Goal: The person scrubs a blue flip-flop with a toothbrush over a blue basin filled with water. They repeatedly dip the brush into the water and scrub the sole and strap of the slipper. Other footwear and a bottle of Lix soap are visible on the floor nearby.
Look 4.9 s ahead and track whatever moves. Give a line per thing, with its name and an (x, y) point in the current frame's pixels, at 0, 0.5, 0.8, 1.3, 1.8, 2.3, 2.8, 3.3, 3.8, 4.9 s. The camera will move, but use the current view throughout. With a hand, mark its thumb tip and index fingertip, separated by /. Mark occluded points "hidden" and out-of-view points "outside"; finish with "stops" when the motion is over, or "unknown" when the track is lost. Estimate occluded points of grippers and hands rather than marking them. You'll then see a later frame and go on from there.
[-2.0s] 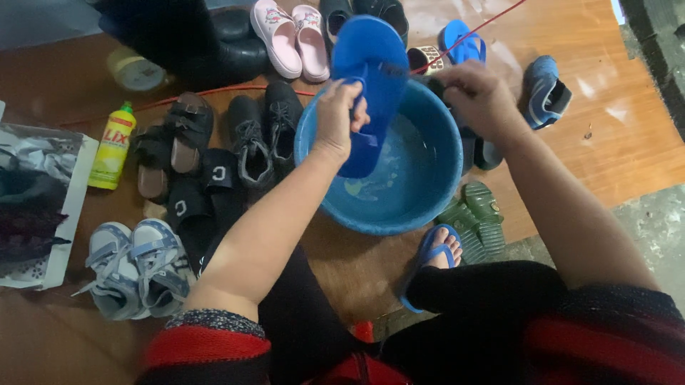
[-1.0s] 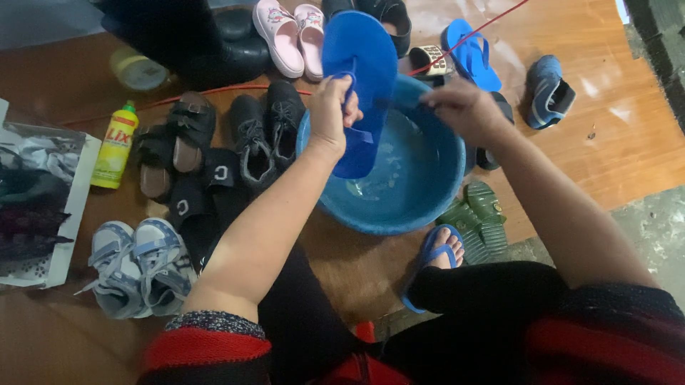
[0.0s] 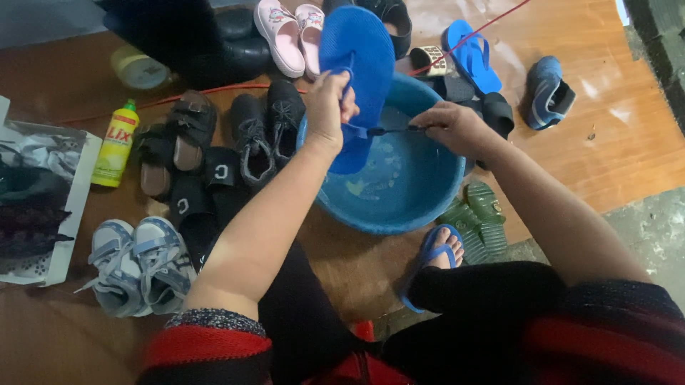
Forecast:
blue flip-flop: (356, 89) (353, 85) (340, 80) (322, 70) (334, 73) (337, 76) (350, 90) (365, 109) (369, 132) (358, 138)
black toothbrush: (410, 129) (402, 123) (401, 129) (399, 136) (404, 136) (409, 123) (417, 99) (421, 85) (405, 117) (364, 142)
left hand: (347, 75)/(341, 86) (340, 71)/(332, 91) (325, 61)/(322, 84) (296, 51)/(300, 75) (307, 53)/(308, 78) (314, 58)/(317, 82) (336, 68)/(331, 90) (349, 74)/(354, 104) (381, 84)/(384, 110) (397, 128)/(393, 125)
right hand: (431, 132)/(413, 124) (426, 126)/(407, 119) (422, 133)/(407, 125) (418, 138)/(402, 130) (424, 136)/(406, 129) (433, 129)/(415, 122) (435, 116)/(423, 98) (439, 103)/(426, 87) (414, 120)/(409, 104) (379, 123)/(378, 120)

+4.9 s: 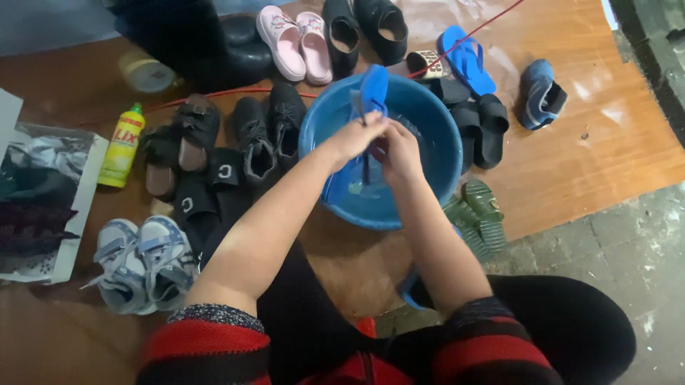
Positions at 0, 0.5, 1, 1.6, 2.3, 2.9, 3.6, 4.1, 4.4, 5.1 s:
blue flip-flop: (359, 134) (390, 134) (378, 139) (395, 139) (410, 135) (386, 150) (389, 157) (403, 156) (402, 155) (411, 157)
black toothbrush: (364, 137) (355, 115) (343, 104) (335, 126) (329, 142) (362, 122) (362, 132) (362, 165) (359, 148) (359, 174)
left hand: (395, 121)/(391, 120) (375, 119)/(369, 126) (332, 126)/(341, 104) (318, 153)/(321, 156) (327, 142)/(322, 144) (358, 135)/(356, 119) (361, 141)/(360, 130) (353, 168)/(362, 165) (353, 157)/(357, 150) (351, 177)/(359, 175)
right hand: (379, 119)/(377, 117) (413, 126)/(403, 119) (389, 129)/(392, 129) (410, 129)/(413, 116) (429, 129)/(429, 128) (414, 122)/(404, 126) (424, 126)/(418, 125) (440, 128)/(434, 125) (438, 125)/(432, 121) (447, 128)/(442, 123)

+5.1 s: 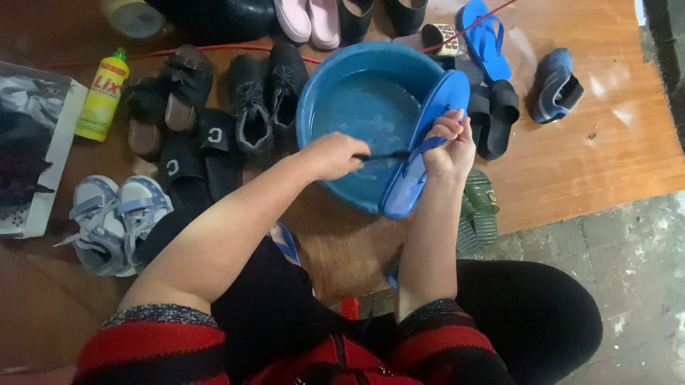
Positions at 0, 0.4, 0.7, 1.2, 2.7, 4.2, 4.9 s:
blue flip-flop: (425, 143) (422, 141) (422, 141) (425, 139) (409, 142) (411, 140) (421, 137)
black toothbrush: (370, 157) (373, 146) (363, 178) (365, 172) (367, 132) (364, 136) (365, 162)
left hand: (362, 160)/(370, 158) (362, 154)/(371, 151) (353, 183)/(360, 180) (351, 178)/(360, 172) (356, 141)/(365, 135) (357, 145)/(353, 149) (352, 171)/(357, 170)
right hand: (467, 116)/(463, 110) (466, 116)/(462, 110) (463, 115)/(460, 109) (468, 113)/(465, 107) (446, 111)/(440, 104) (451, 108)/(445, 100) (463, 109)/(458, 101)

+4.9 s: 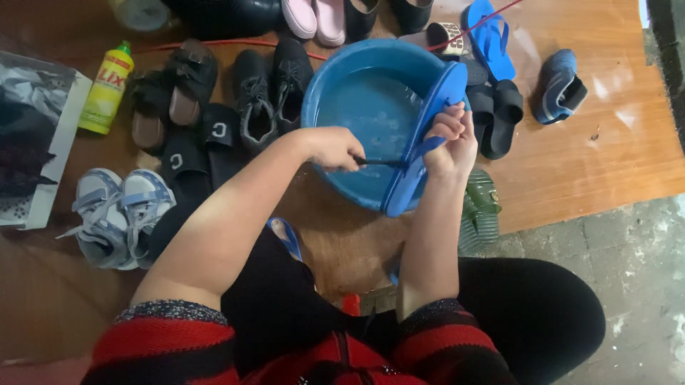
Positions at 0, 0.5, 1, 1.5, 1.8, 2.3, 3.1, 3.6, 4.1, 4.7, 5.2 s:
blue flip-flop: (425, 138) (427, 140) (423, 139) (423, 138) (428, 141) (425, 139) (429, 142) (427, 138) (417, 144) (406, 137) (410, 139)
black toothbrush: (368, 161) (359, 174) (363, 182) (370, 144) (354, 195) (375, 147) (370, 169) (356, 196) (370, 104) (365, 105) (363, 102)
left hand: (356, 170)/(360, 170) (349, 176)/(355, 174) (352, 185)/(358, 184) (359, 149)/(364, 146) (343, 194)/(351, 191) (364, 154)/(368, 152) (357, 174)/(364, 171) (345, 195)/(352, 193) (371, 122)/(369, 113) (353, 110)/(358, 104) (351, 109)/(346, 111)
right hand: (468, 110)/(462, 103) (470, 111)/(465, 103) (466, 113)/(461, 104) (468, 112)/(461, 102) (469, 114)/(463, 104) (469, 113)/(464, 102) (471, 115)/(463, 105) (474, 115)/(468, 106) (406, 115)/(399, 108) (407, 108)/(391, 106) (430, 111)/(417, 106)

